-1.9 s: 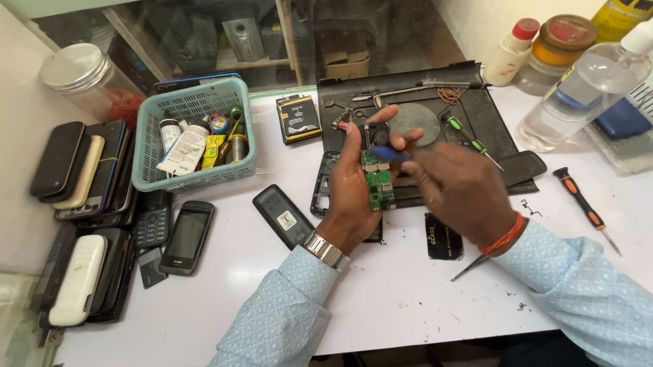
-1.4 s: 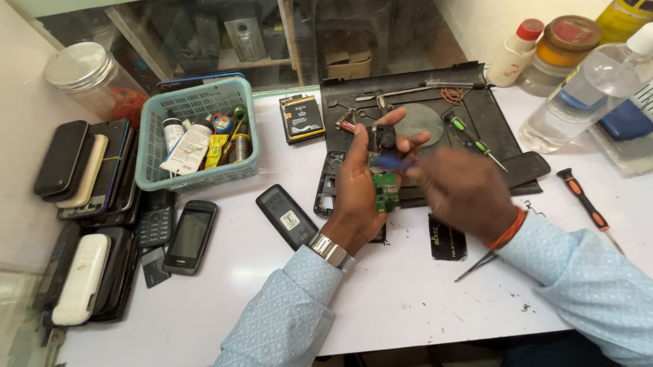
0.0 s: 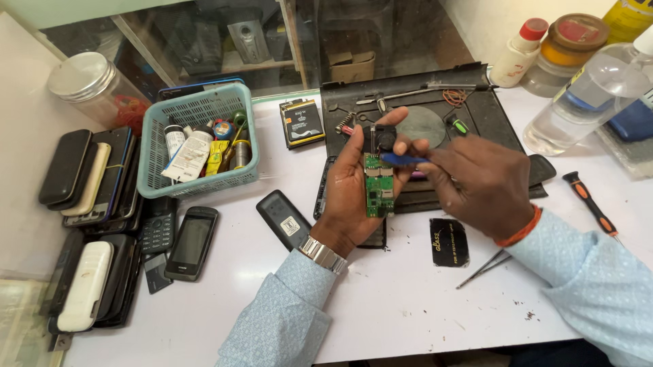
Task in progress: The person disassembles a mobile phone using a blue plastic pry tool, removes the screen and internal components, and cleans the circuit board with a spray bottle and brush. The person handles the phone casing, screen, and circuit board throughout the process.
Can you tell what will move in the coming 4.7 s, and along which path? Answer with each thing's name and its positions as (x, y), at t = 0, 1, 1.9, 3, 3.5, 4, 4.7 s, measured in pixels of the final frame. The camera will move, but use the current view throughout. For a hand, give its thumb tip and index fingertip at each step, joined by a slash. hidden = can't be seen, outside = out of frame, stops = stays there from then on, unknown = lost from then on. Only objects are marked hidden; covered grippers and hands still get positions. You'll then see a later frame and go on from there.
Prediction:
green phone circuit board with screen: (380, 172) (385, 174) (388, 176) (381, 172) (387, 174) (393, 179) (397, 182)
blue cleaning brush: (449, 164) (440, 194) (436, 175) (435, 178) (454, 162) (453, 167) (471, 149)
left hand: (352, 126)/(405, 112) (365, 130)/(416, 119) (370, 135)/(418, 129) (347, 130)/(394, 113) (359, 134)/(407, 119) (368, 136)/(416, 125) (375, 138)/(422, 132)
right hand: (421, 165)/(429, 158) (422, 200)/(427, 191) (415, 200)/(403, 195) (413, 182)/(418, 171) (430, 159)/(435, 151) (429, 163)/(432, 154) (447, 142)/(454, 138)

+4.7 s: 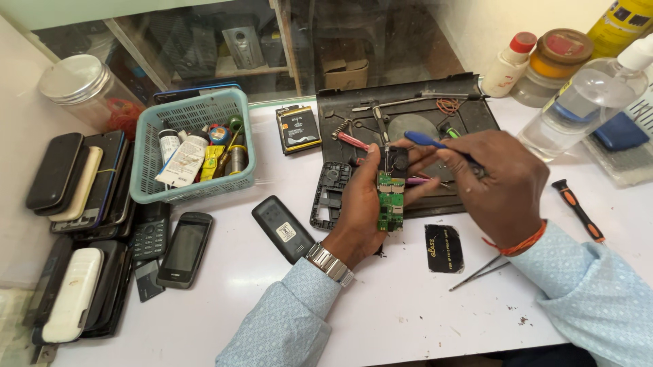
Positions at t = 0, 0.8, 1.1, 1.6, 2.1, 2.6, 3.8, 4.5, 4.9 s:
green phone circuit board with screen: (392, 189) (402, 188) (401, 187) (398, 187) (394, 183) (387, 180) (371, 178) (361, 174) (371, 177)
blue cleaning brush: (464, 157) (466, 156) (471, 150) (465, 155) (471, 148) (465, 155) (442, 178) (427, 193) (428, 185)
left hand: (370, 144)/(416, 140) (442, 199)/(432, 179) (437, 198)/(429, 180) (436, 197)/(425, 184) (430, 189)/(424, 175) (422, 179)/(421, 165) (328, 143)/(381, 137) (321, 140)/(372, 136) (329, 141)/(383, 139)
right hand: (441, 150)/(448, 145) (442, 163)/(439, 156) (436, 166)/(435, 158) (440, 163)/(432, 157) (441, 149)/(444, 140) (436, 156)/(439, 148) (418, 177)/(419, 170) (403, 193)/(405, 184) (404, 187)/(406, 178)

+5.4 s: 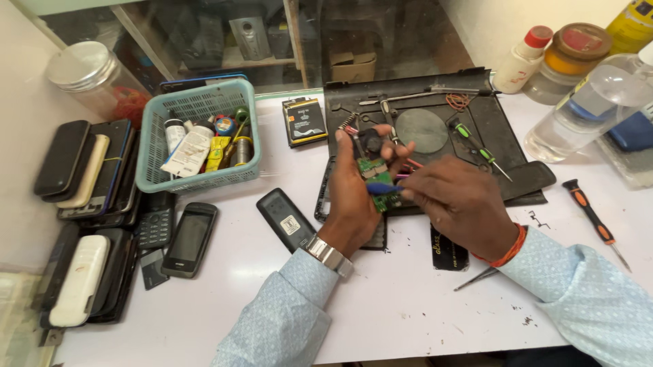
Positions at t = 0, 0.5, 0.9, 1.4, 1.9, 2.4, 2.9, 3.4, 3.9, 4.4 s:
green phone circuit board with screen: (377, 171) (364, 165) (368, 167) (375, 171) (386, 161) (391, 153) (371, 159) (369, 173) (373, 181) (382, 189)
blue cleaning brush: (434, 193) (458, 176) (471, 183) (491, 194) stops
left hand: (335, 133)/(388, 131) (321, 127)/(368, 122) (328, 131)/(368, 127) (341, 135)/(363, 141) (351, 149)/(348, 128) (357, 148)/(387, 149) (320, 143)/(386, 130) (307, 143)/(377, 140) (316, 141)/(386, 149) (331, 141)/(407, 143)
right hand: (405, 194)/(406, 183) (433, 176)/(433, 168) (406, 179)/(413, 156) (378, 198)/(382, 172) (390, 178)/(381, 174) (398, 168)/(387, 166) (396, 174)/(386, 148) (366, 204)/(374, 167) (382, 185)/(389, 167) (391, 179)/(396, 162)

